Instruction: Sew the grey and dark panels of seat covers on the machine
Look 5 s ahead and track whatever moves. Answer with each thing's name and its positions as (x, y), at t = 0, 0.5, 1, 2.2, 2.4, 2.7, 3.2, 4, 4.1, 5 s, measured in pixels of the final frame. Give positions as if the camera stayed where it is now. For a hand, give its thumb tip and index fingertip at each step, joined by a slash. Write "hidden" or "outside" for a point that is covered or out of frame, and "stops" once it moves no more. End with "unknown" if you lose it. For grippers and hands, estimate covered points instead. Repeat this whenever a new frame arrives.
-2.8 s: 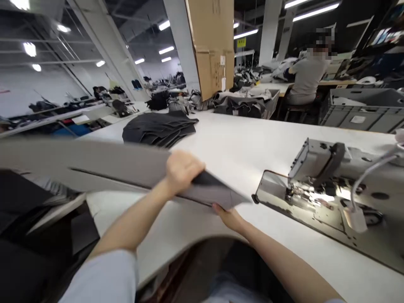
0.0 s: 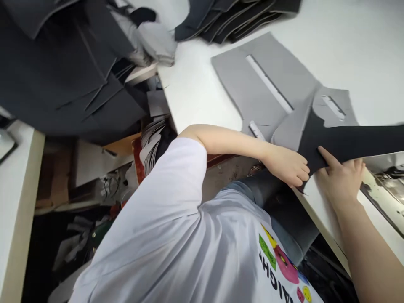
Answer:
large dark panel with grey backing: (273, 91) (291, 87) (305, 92) (330, 131) (332, 134) (330, 140) (335, 142) (337, 140) (338, 139) (366, 155)
narrow curved black panel: (338, 143) (335, 153) (339, 169) (329, 212) (330, 215) (333, 221) (335, 225) (339, 228) (336, 227) (358, 242)
left hand: (299, 188)/(293, 187) (294, 105)/(296, 91) (285, 144)/(292, 138) (358, 169)/(369, 162) (363, 174)/(366, 160) (363, 175)/(368, 163) (361, 178)/(372, 171) (369, 178)/(375, 173) (369, 177)/(376, 173) (360, 176)/(397, 177)

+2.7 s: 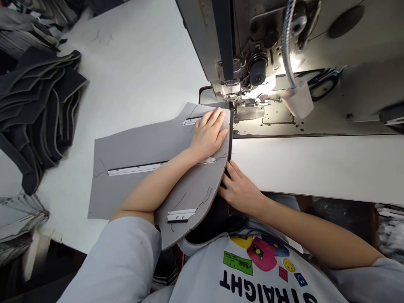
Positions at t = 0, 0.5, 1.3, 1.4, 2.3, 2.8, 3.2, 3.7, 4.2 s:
large dark panel with grey backing: (163, 160) (166, 157) (166, 154) (165, 153) (197, 133) (197, 128) (197, 124) (197, 120) (155, 162)
narrow curved black panel: (218, 219) (222, 218) (227, 215) (226, 217) (250, 201) stops
long white strip with black edge: hidden hidden hidden hidden hidden hidden hidden outside (261, 203)
left hand: (226, 129)/(224, 115) (228, 131)/(231, 116) (231, 126)/(233, 115) (230, 126)/(233, 115) (228, 129)/(238, 108) unknown
right hand: (217, 190)/(214, 185) (223, 190)/(217, 186) (224, 188)/(224, 184) (225, 187)/(221, 182) (266, 214)/(257, 211) outside (400, 202)/outside outside (267, 258)/(267, 237)

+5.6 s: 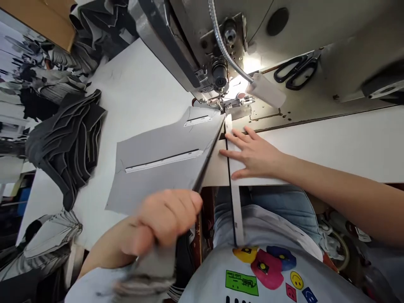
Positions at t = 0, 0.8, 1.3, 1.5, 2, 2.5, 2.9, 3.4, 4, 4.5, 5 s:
large dark panel with grey backing: (164, 158) (170, 146) (169, 143) (167, 142) (171, 144) (172, 138) (172, 140) (170, 138) (166, 131) (167, 131) (169, 126)
narrow curved black panel: hidden (216, 218) (217, 218) (216, 219) (230, 215) (233, 199) (223, 199) (229, 190) (229, 178) (229, 178) (222, 166)
long white strip with black edge: (234, 181) (227, 126) hidden hidden hidden hidden hidden hidden hidden hidden hidden
right hand: (229, 173)/(221, 150) (227, 162)/(222, 137) (227, 162)/(221, 138) (227, 161)/(221, 148) (229, 169)/(220, 163) (235, 179)/(223, 174) (232, 192)/(215, 188) (240, 188)/(218, 182) (239, 172)/(217, 169) (247, 181)/(222, 178) (245, 172)/(223, 172)

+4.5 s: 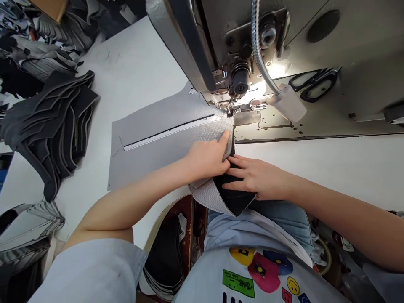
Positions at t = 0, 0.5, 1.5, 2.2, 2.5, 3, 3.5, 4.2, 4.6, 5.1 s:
large dark panel with grey backing: (169, 132) (171, 127) (167, 117) (164, 117) (169, 112) (167, 113) (165, 109) (167, 119) (166, 111) (168, 116)
narrow curved black panel: (232, 189) (226, 177) (226, 147) (226, 145) (224, 143) (231, 136) (229, 135) (229, 138) (228, 133) (229, 134)
left hand: (223, 159)/(226, 132) (218, 139)/(226, 121) (225, 123)/(224, 127) (207, 147)/(223, 129) (205, 131)/(224, 126) (210, 130)/(222, 124) (204, 134)/(219, 129) (216, 131)/(224, 128) (214, 132)/(220, 132) (218, 131)/(223, 132)
right hand: (248, 192)/(223, 187) (247, 182)/(225, 180) (231, 163)/(224, 159) (223, 166)/(222, 163) (217, 169)/(211, 162) (214, 161)/(211, 148) (216, 170)/(212, 150) (200, 177)/(204, 148) (203, 176)/(206, 147) (198, 171)/(205, 152)

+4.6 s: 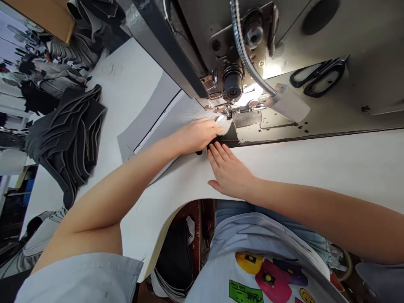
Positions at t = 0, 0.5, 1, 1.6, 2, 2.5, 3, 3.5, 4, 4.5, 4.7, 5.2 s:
large dark panel with grey backing: (164, 118) (165, 123) (165, 121) (158, 128) (156, 127) (156, 119) (156, 123) (156, 129) (120, 161) (148, 204) (147, 204) (135, 198)
narrow curved black panel: (229, 135) (228, 136) (223, 135) hidden hidden hidden hidden hidden (158, 79) (88, 153) (69, 160) (80, 162)
left hand: (214, 135)/(221, 134) (218, 134)/(224, 134) (208, 132)/(216, 130) (220, 127)/(220, 130) (218, 131)/(222, 136) (216, 125)/(221, 130) (218, 125)/(222, 128) (215, 124)/(220, 114) (172, 125)/(178, 113) (123, 174)/(107, 162) (137, 177)/(133, 164) (47, 238)/(42, 244)
right hand: (205, 180)/(207, 150) (200, 175)/(207, 156) (199, 169)/(202, 145) (199, 165)/(201, 147) (199, 163)/(199, 146) (200, 156)/(202, 142) (201, 156)/(203, 141) (226, 188)/(217, 181) (236, 183)/(227, 176) (188, 180)/(168, 177) (181, 177)/(174, 168) (180, 173)/(164, 164)

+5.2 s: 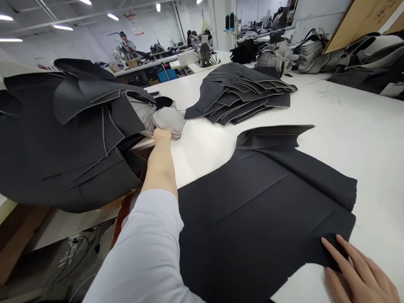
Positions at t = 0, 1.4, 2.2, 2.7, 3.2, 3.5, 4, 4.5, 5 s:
large dark panel with grey backing: (259, 210) (307, 271) (308, 249) (323, 271) (353, 281) (368, 292) (367, 293) stops
narrow curved black panel: (271, 137) outside (384, 193) outside outside outside outside outside outside
small light grey panel: (169, 120) outside (382, 289) outside outside outside outside outside outside
left hand: (170, 124)/(164, 122) (403, 275)/outside outside outside outside outside outside outside outside
right hand: (322, 264)/(319, 233) outside outside outside outside outside outside outside outside

